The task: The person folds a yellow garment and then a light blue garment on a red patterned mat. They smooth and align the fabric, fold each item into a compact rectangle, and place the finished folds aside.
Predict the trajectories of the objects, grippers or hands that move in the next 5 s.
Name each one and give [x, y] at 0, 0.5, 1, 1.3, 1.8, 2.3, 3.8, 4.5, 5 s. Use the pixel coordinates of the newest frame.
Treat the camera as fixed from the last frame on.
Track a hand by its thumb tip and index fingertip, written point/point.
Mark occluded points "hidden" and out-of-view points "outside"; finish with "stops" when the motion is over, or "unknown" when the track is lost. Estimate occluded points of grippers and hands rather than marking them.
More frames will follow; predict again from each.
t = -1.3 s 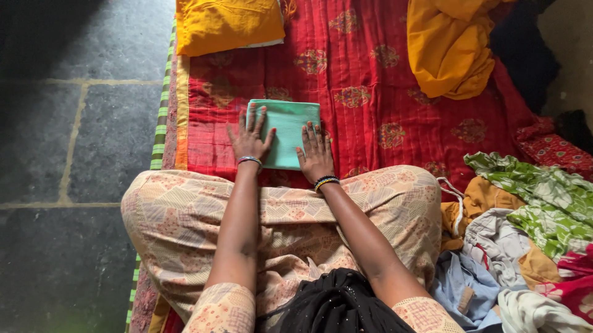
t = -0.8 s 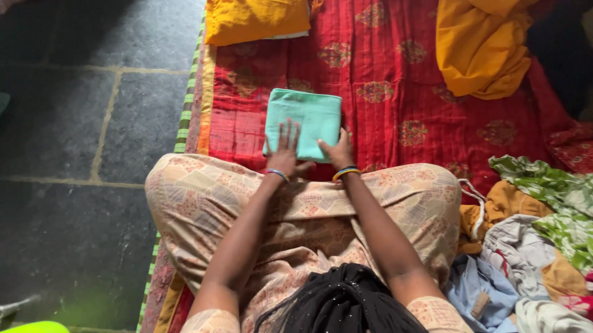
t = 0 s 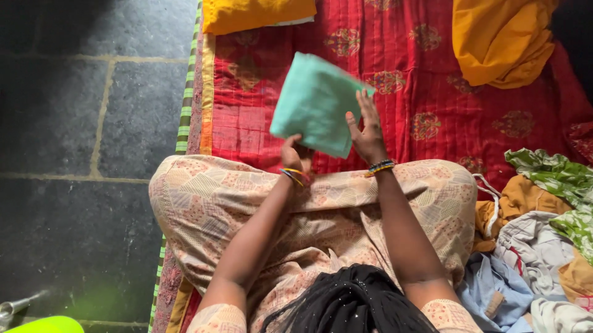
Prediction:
folded light blue garment: [321, 105] [315, 117] [316, 118] [317, 116] [282, 90] [335, 122] [333, 123] [509, 87] [487, 119]
left hand: [298, 133]/[303, 122] [298, 140]/[304, 142] [301, 140]/[306, 144] [304, 135]/[309, 137] [281, 116]/[272, 105] [331, 168]/[345, 144] [321, 131]/[313, 104] [363, 152]/[366, 126] [377, 142]/[376, 111]
right hand: [346, 111]/[358, 90] [297, 125]/[297, 103] [320, 106]/[332, 84] [330, 126]/[352, 104] [348, 116]/[338, 109] [373, 116]/[360, 116] [347, 125]/[365, 126] [517, 115]/[538, 118] [506, 119]/[499, 120]

